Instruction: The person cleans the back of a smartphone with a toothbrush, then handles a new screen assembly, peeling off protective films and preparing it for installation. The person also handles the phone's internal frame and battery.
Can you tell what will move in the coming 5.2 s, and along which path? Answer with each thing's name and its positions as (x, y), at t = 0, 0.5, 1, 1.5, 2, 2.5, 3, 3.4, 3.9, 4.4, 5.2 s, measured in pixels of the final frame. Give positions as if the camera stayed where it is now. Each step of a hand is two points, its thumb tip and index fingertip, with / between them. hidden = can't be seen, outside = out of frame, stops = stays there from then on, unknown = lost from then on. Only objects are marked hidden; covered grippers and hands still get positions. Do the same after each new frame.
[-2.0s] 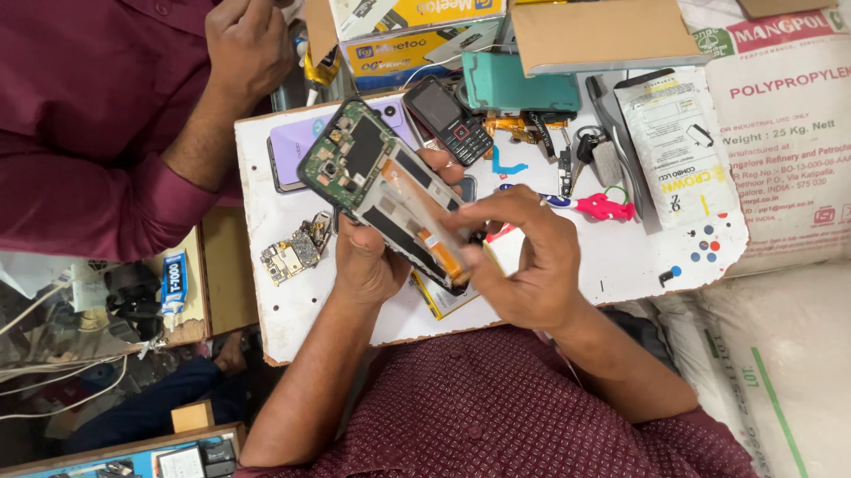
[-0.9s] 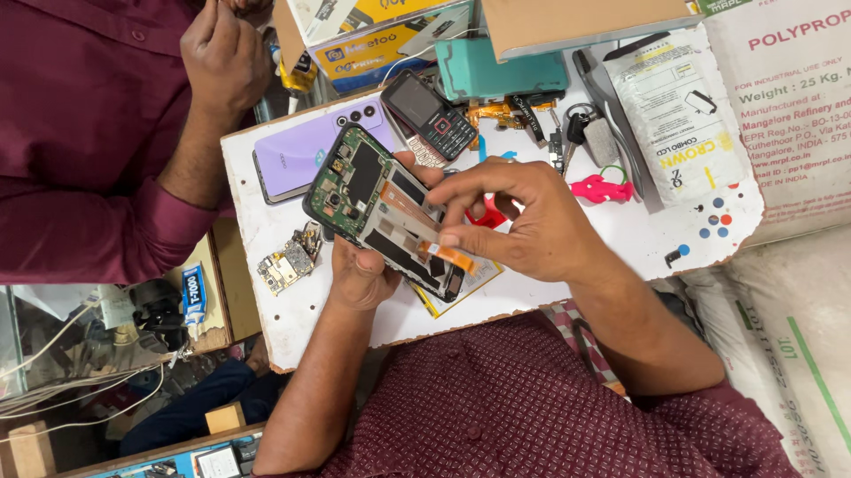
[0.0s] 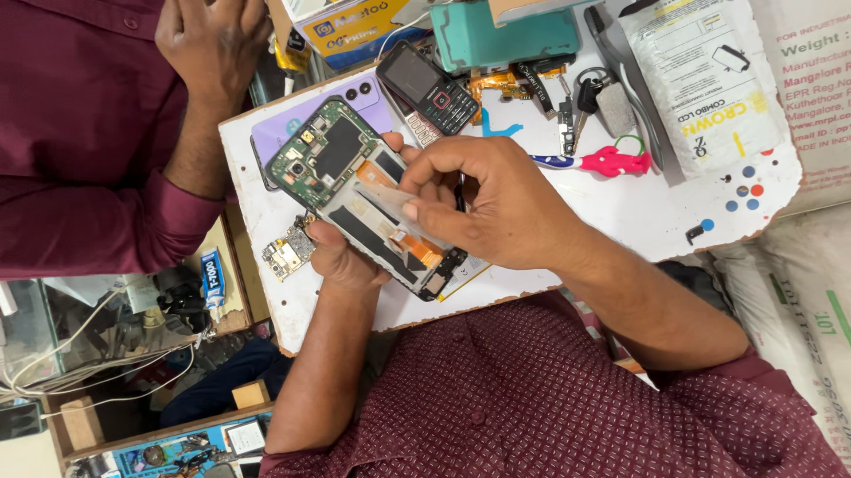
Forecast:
opened smartphone frame with green circuit board: (364, 198) (362, 198) (373, 204) (373, 204) (367, 199) (356, 186) (369, 184) (371, 186) (369, 188) (370, 189) (380, 186)
left hand: (313, 235)/(383, 141) (305, 234)/(382, 140) (325, 240)/(396, 142) (330, 238)/(382, 140) (331, 239)/(383, 138) (327, 232)/(372, 127) (355, 236)/(382, 134) (363, 240)/(383, 133) (363, 243)/(383, 132) (363, 243)/(374, 124) (404, 239)/(383, 132)
right hand: (409, 213)/(409, 203) (409, 209)/(423, 174) (416, 200)/(430, 174) (412, 203)/(424, 190) (413, 191)/(436, 179) (399, 231)/(420, 218) (381, 212)/(384, 189) (383, 208)/(373, 184) (387, 212)/(370, 189) (387, 210)/(371, 188) (400, 228)/(385, 192)

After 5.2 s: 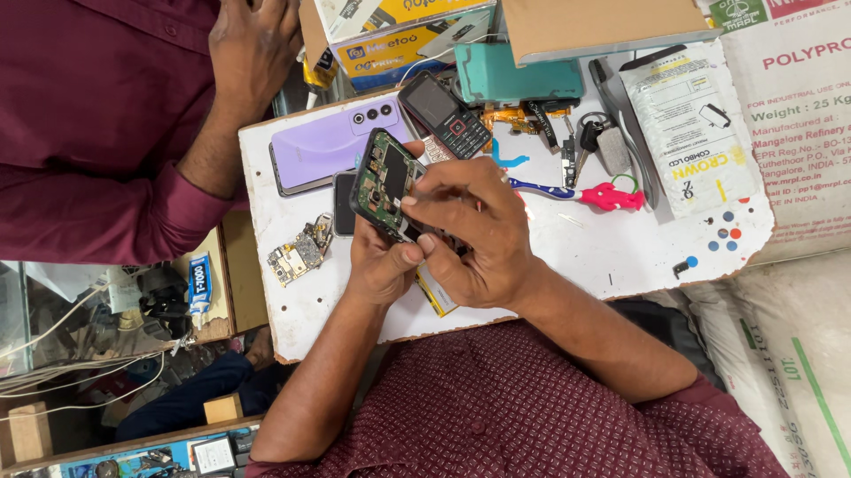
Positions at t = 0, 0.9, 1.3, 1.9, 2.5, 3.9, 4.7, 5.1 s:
opened smartphone frame with green circuit board: (403, 199) (388, 214) (393, 226) (401, 235) (399, 224) (385, 233) (383, 232) (369, 224)
left hand: (424, 248)/(408, 151) (349, 245)/(397, 143) (354, 251)/(409, 147) (360, 258)/(413, 155) (355, 253)/(412, 157) (346, 254)/(414, 155) (340, 260)/(395, 154) (342, 265)/(369, 145)
right hand: (422, 236)/(411, 203) (409, 336)/(400, 229) (404, 331)/(389, 219) (410, 331)/(394, 227) (406, 330)/(384, 231) (383, 347)/(380, 228) (396, 329)/(392, 230) (421, 280)/(429, 210)

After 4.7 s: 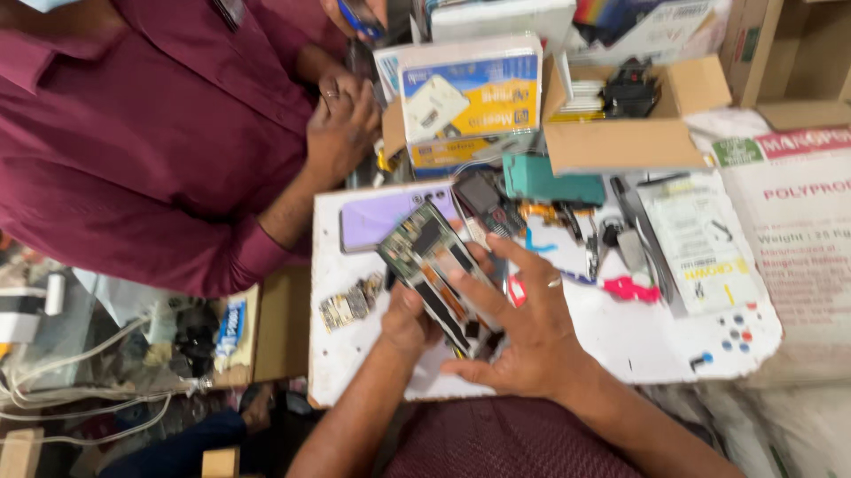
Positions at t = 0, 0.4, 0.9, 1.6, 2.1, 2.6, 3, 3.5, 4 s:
opened smartphone frame with green circuit board: (441, 280) (433, 271) (419, 271) (288, 344) (302, 322) (279, 339) (270, 325) (304, 298) (274, 322)
large smartphone with black screen: (450, 267) (450, 267) (450, 267) (450, 267) (450, 267) (440, 279) (491, 279) outside hidden
left hand: (410, 294)/(456, 222) (413, 297)/(438, 213) (406, 311)/(424, 225) (255, 338)/(290, 292) (238, 365)/(302, 283) (213, 377)/(270, 292) (214, 367)/(268, 285) (242, 330)/(317, 262) (253, 332)/(278, 293)
right hand: (443, 364)/(457, 273) (468, 325)/(483, 266) (447, 355)/(436, 308) (670, 294)/(672, 281) (561, 311)/(567, 281) (468, 321)/(458, 258) (523, 340)/(515, 257) outside outside

